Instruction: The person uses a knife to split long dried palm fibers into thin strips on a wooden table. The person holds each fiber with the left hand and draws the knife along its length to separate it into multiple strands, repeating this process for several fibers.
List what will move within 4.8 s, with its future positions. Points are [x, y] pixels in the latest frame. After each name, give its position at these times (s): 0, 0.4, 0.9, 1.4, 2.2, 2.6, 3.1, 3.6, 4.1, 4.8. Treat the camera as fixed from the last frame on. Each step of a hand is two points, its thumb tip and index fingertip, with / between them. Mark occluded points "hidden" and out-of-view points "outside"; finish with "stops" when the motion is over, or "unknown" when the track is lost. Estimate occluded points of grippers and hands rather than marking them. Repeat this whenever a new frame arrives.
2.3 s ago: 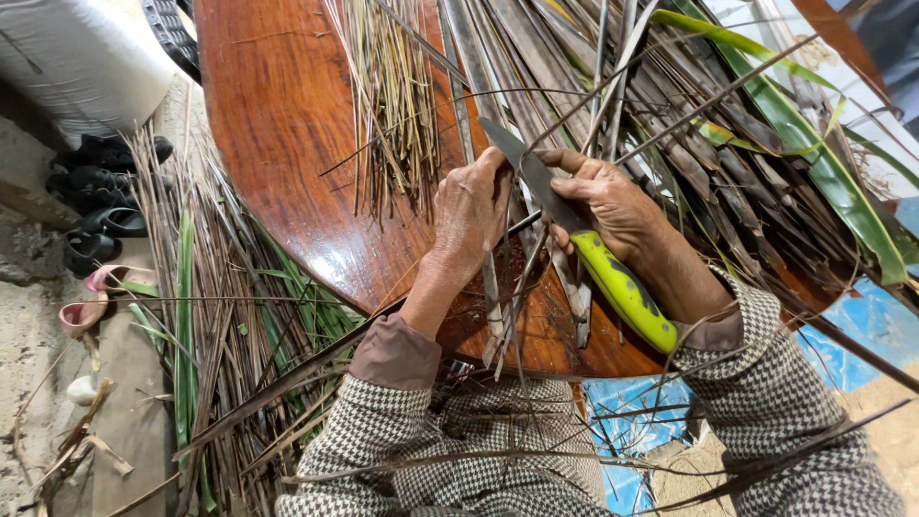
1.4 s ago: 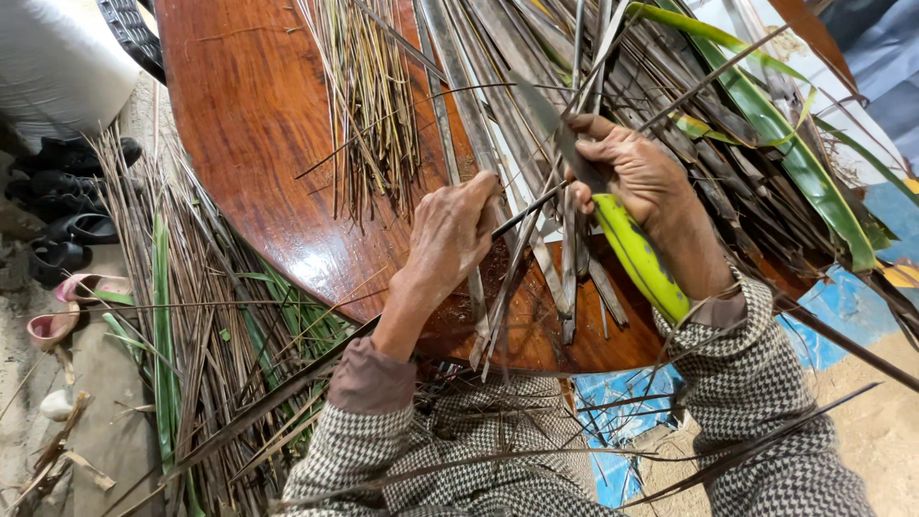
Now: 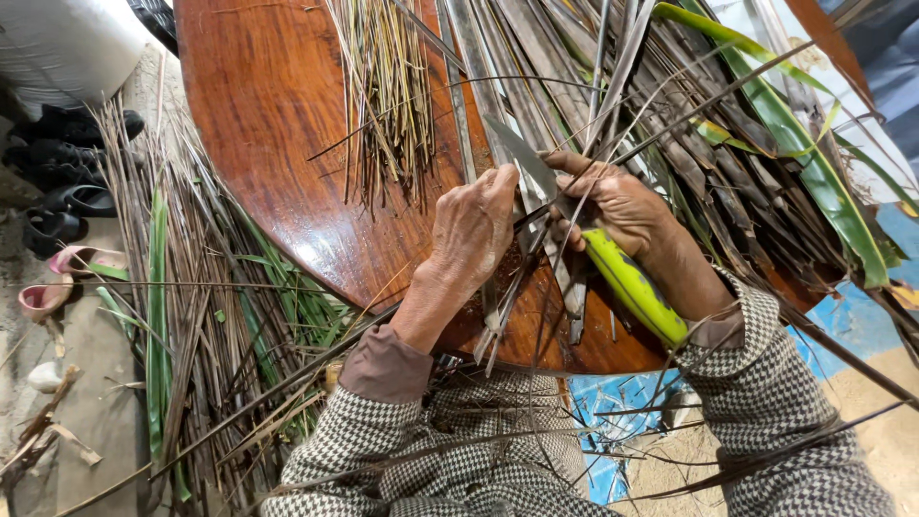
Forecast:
knife with lime-green handle: [590, 233] [610, 215] [623, 206] [621, 204] [612, 209] [601, 213] [591, 225] [587, 237] [611, 202] [596, 229]
long dried brown palm leaf: [531, 217] [533, 217] [534, 215] [532, 216] [560, 185] [558, 183] [545, 189] [535, 200] [536, 190] [541, 191]
left hand: [488, 201]/[511, 185] [467, 219]/[490, 221] [445, 232]/[460, 237] [454, 216]/[453, 217] [568, 158]/[568, 163] [569, 152]/[584, 146] [552, 131]/[557, 151] [552, 116]/[555, 158] [548, 153]/[563, 149] [553, 151]/[556, 148]
right hand: [561, 181]/[545, 162] [591, 167]/[578, 149] [602, 151]/[592, 137] [599, 147]/[597, 138] [595, 152]/[593, 137] [575, 159]/[567, 127] [537, 217]/[552, 128] [548, 204]/[551, 137] [589, 154]/[574, 125] [562, 192]/[552, 143]

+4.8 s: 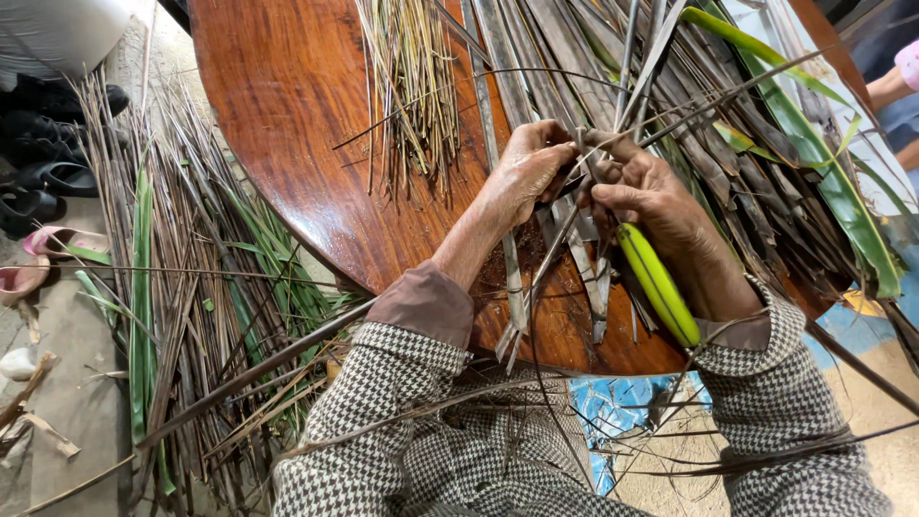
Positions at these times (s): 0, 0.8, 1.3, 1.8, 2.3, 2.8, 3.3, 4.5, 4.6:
knife with lime-green handle: [625, 227] [624, 221] [638, 201] [632, 211] [623, 218] [626, 223] [649, 192] [608, 223] [599, 225]
long dried brown palm leaf: [567, 187] [565, 180] [569, 181] [567, 188] [561, 186] [568, 183] [589, 175] [568, 184] [565, 185]
left hand: [580, 148]/[582, 144] [575, 146]/[575, 147] [571, 150]/[570, 154] [569, 146]/[569, 152] [574, 150]/[576, 153] [578, 156]/[577, 161] [575, 165]/[571, 170] [582, 144]/[556, 164] [579, 141]/[560, 166]
right hand: [593, 189]/[584, 139] [597, 185]/[577, 141] [616, 156]/[609, 114] [610, 167]/[595, 137] [598, 177]/[586, 136] [599, 187]/[585, 140] [647, 139]/[641, 114] [591, 174]/[578, 140] [585, 174]/[576, 145]

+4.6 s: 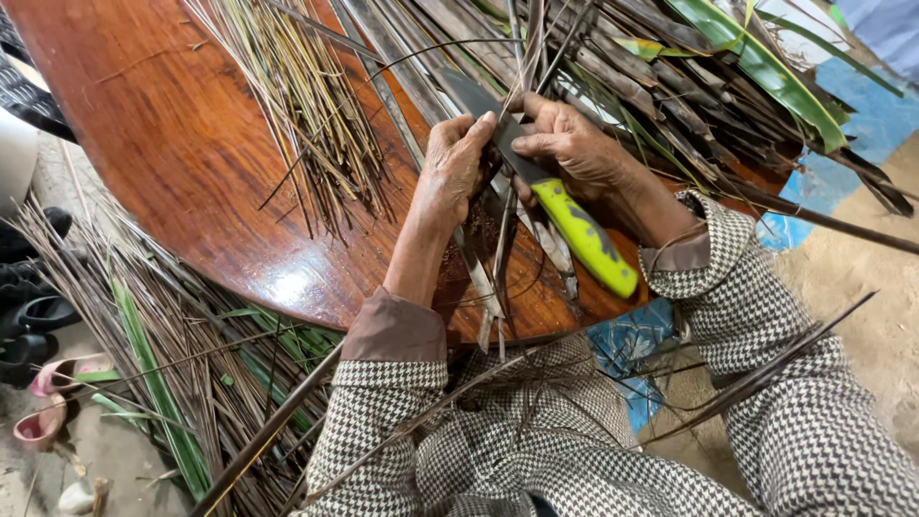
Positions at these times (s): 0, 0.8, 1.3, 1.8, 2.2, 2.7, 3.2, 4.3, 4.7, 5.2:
knife with lime-green handle: [544, 185] [535, 181] [527, 182] [526, 182] [523, 183] [526, 184] [526, 184] [526, 184] [529, 175] [546, 144]
left hand: [494, 112]/[484, 143] [488, 121]/[499, 132] [481, 125]/[491, 127] [490, 127]/[499, 126] [504, 127]/[507, 132] [479, 124]/[476, 135] [482, 126]/[447, 141] [480, 128]/[478, 134] [492, 122]/[491, 135] [493, 127]/[494, 134]
right hand: [507, 146]/[491, 119] [492, 137]/[479, 116] [500, 126]/[487, 107] [501, 133]/[486, 119] [496, 135]/[481, 120] [541, 323]/[550, 345] [511, 453]/[468, 447] [543, 243]/[550, 220] [503, 173]/[506, 160] [527, 116]/[511, 96]

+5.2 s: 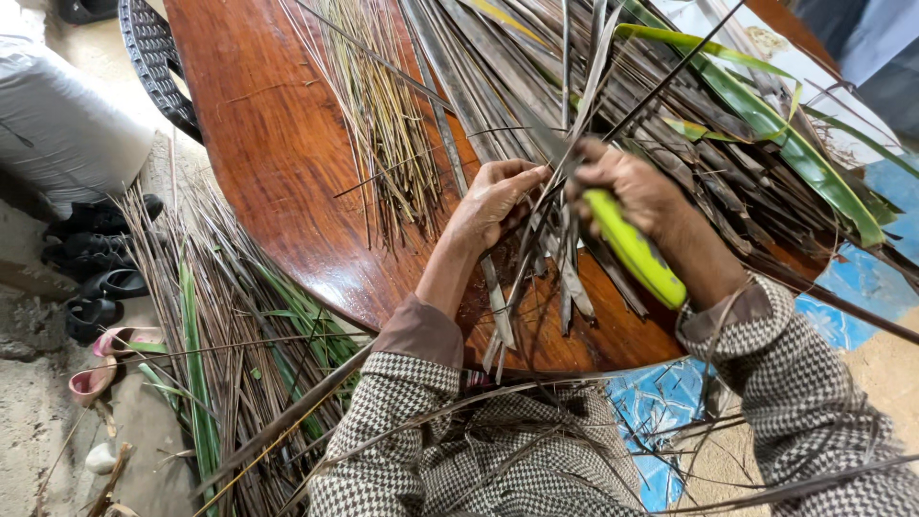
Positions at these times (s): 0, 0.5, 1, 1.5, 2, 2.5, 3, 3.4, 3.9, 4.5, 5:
knife with lime-green handle: [593, 194] [581, 203] [573, 213] [569, 223] [566, 199] [560, 197] [563, 205] [561, 205] [566, 191] [558, 214] [574, 189]
long dried brown palm leaf: [546, 194] [535, 205] [532, 189] [534, 196] [521, 183] [524, 174] [526, 178] [524, 183] [523, 176] [519, 185] [523, 190]
left hand: [547, 172]/[547, 178] [532, 176]/[540, 168] [539, 174]/[541, 169] [530, 179]/[541, 161] [517, 176]/[521, 172] [529, 169]/[533, 160] [535, 170]/[536, 161] [534, 168]/[534, 163] [522, 168]/[523, 164] [529, 172]/[528, 162] [517, 176]/[514, 176]
right hand: [579, 167]/[566, 149] [564, 180]/[549, 154] [559, 187]/[539, 164] [550, 199]/[530, 171] [548, 177]/[530, 147] [546, 178]/[531, 157] [548, 180]/[535, 158] [544, 180]/[530, 158] [554, 167]/[544, 148] [539, 191]/[527, 171] [561, 164]/[552, 148]

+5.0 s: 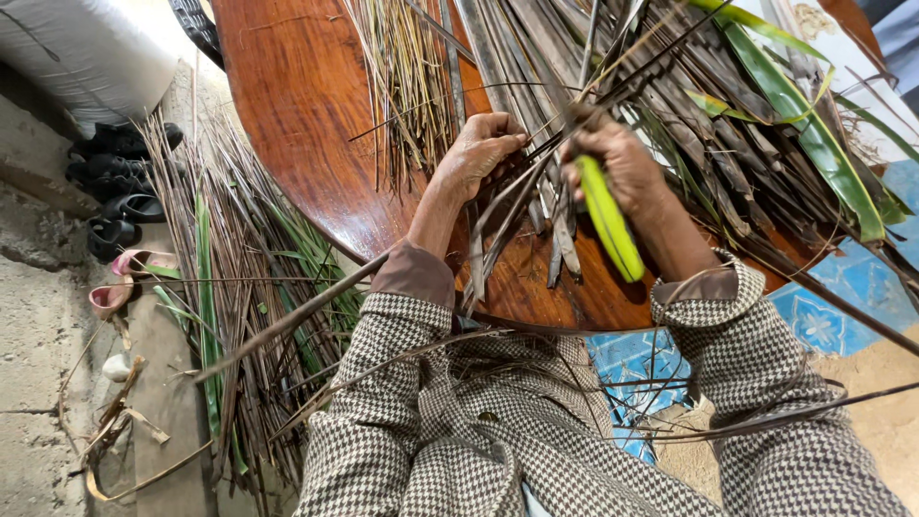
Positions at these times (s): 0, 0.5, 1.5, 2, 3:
knife with lime-green handle: [584, 159] [605, 140] [602, 143] [582, 166] [590, 152]
left hand: [528, 140]/[525, 139] [528, 138]/[521, 147] [511, 124]/[508, 137] [524, 138]/[517, 145] [516, 135]/[515, 141]
right hand: [574, 132]/[567, 114] [599, 114]/[590, 91] [598, 116]/[596, 86] [575, 137]/[566, 109] [581, 127]/[576, 112]

